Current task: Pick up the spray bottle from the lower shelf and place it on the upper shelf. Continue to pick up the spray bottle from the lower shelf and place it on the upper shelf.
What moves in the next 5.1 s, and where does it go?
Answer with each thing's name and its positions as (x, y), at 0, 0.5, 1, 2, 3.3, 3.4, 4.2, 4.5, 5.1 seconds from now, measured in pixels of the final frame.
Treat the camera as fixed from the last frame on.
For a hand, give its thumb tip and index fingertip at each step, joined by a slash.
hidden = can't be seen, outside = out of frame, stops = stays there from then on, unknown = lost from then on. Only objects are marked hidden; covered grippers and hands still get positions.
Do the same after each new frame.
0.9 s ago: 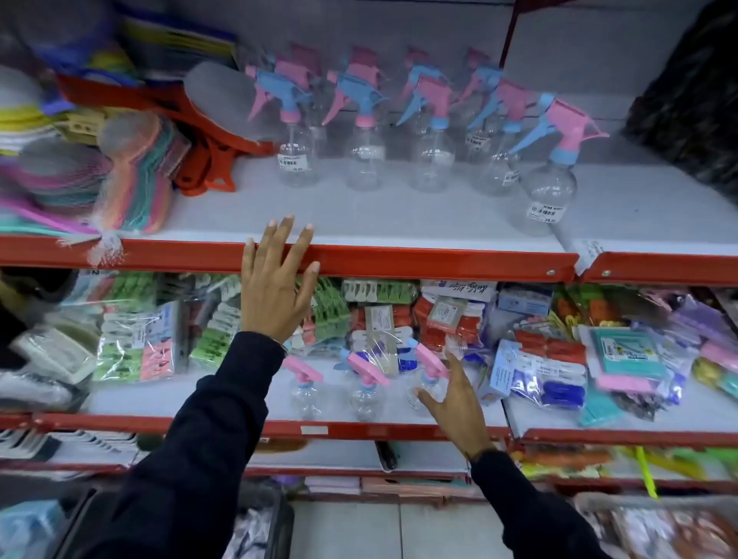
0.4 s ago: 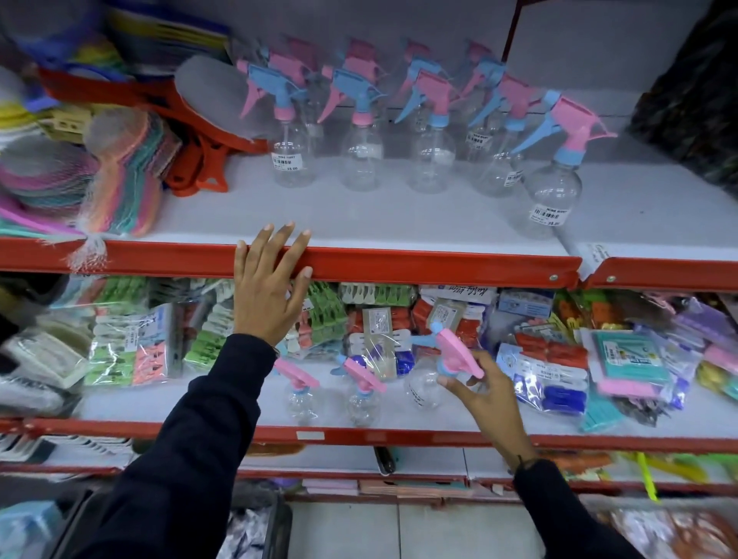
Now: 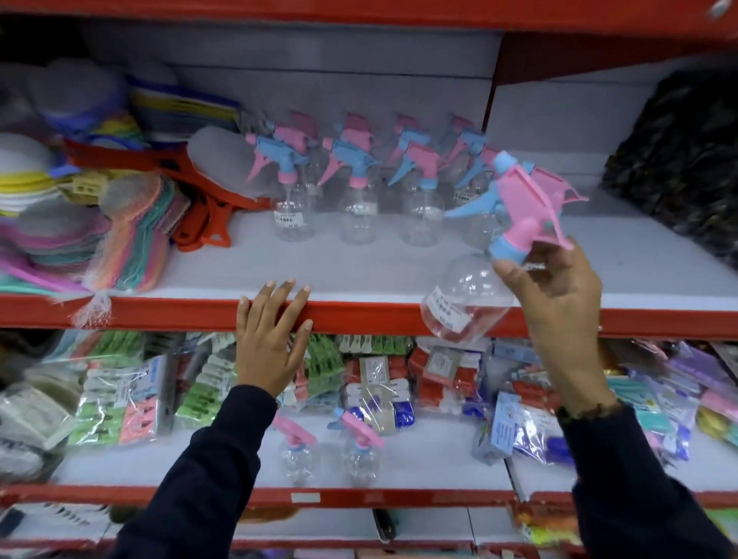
clear spray bottle with pink head: (490, 263) (429, 231) stops
clear spray bottle with pink head: (362, 451) (362, 451) (362, 451) (363, 443) (342, 226) (341, 227) (323, 227) stops
clear spray bottle with pink head: (297, 452) (297, 452) (297, 452) (297, 452) (297, 452) (297, 452) (295, 448) (274, 388) (258, 217)
left hand: (306, 314)/(304, 285) (305, 313)/(304, 284) (306, 312)/(305, 284) (256, 313)/(257, 280) (256, 312)/(260, 280) (255, 311)/(259, 280) (206, 311)/(207, 279) stops
right hand: (500, 259)/(521, 231) (426, 222)/(443, 215) (435, 222)/(437, 209) (355, 444)/(362, 427) (341, 215)/(353, 206) (341, 215)/(355, 202) (282, 452)/(293, 432) (264, 393)/(277, 367) (243, 205)/(264, 204)

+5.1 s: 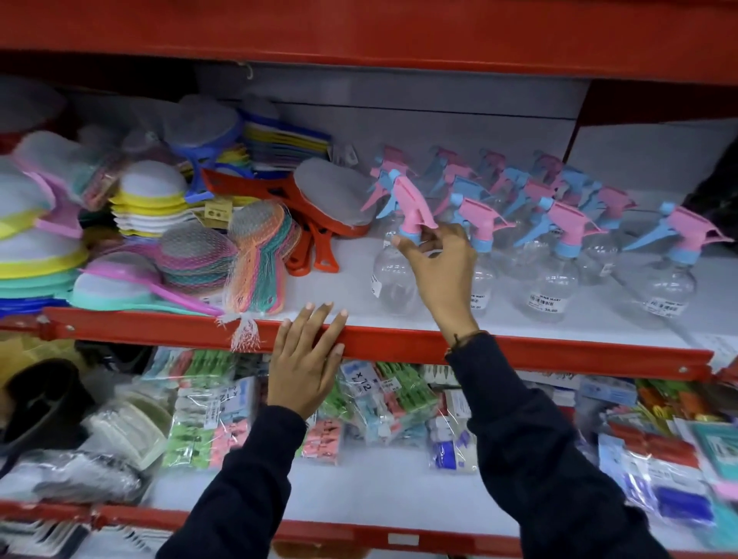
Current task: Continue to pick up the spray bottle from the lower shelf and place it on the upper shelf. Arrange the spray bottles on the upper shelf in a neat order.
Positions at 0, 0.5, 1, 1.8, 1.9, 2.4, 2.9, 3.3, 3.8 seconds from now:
clear spray bottle with pink head: (675, 269) (675, 269) (675, 269) (675, 269) (675, 269) (675, 269) (675, 269) (672, 268) (647, 272)
left hand: (337, 338)/(339, 306) (339, 342)/(340, 312) (366, 295)/(359, 258) (469, 301)/(448, 258) (469, 303)/(445, 260) (564, 310)/(529, 259) (624, 302)/(602, 261) (675, 315)/(643, 267) (661, 323)/(605, 277)
right hand: (394, 236)/(412, 235) (394, 243)/(404, 233) (418, 280)/(408, 295) (514, 262)/(490, 293) (516, 263)/(495, 297) (629, 267)/(594, 259) (725, 282)/(681, 262) outside/(689, 276) outside/(683, 283)

